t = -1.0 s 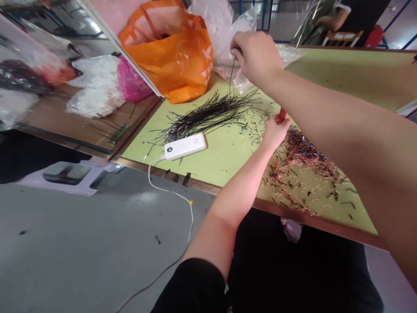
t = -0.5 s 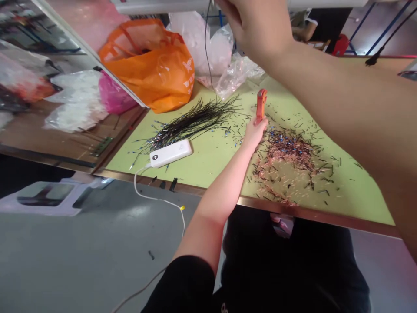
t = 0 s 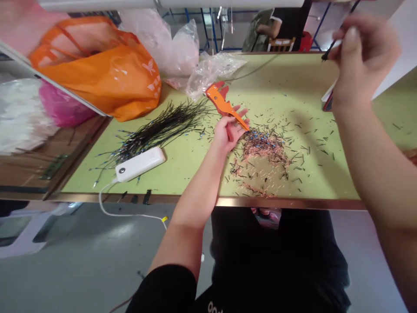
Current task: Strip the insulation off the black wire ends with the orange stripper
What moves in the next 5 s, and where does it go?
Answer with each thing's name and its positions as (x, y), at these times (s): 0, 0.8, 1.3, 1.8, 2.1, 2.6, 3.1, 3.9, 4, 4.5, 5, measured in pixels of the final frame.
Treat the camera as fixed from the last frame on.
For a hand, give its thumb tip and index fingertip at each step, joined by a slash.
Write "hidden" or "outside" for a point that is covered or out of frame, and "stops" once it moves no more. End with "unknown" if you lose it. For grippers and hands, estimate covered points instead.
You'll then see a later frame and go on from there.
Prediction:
orange wire stripper: (225, 106) (233, 116) (242, 119) (262, 134) (264, 134) (262, 133) (261, 137) (267, 140) (267, 140) (267, 135) (264, 134)
thin black wire: (266, 63) (284, 116) (275, 128) (276, 132) (276, 135) (281, 127) (283, 127) (283, 130) (283, 130) (287, 127) (293, 126)
left hand: (235, 117)/(238, 107) (240, 129)/(246, 112) (250, 137)/(253, 126) (268, 157)/(272, 147) (268, 157)/(273, 150) (267, 152)/(274, 140) (262, 151)/(270, 151) (276, 151)/(266, 159) (277, 151)/(266, 159) (269, 139)/(263, 154) (264, 136)/(270, 153)
right hand: (350, 25)/(343, 23) (318, 115)/(320, 115) (311, 115)/(304, 114) unknown

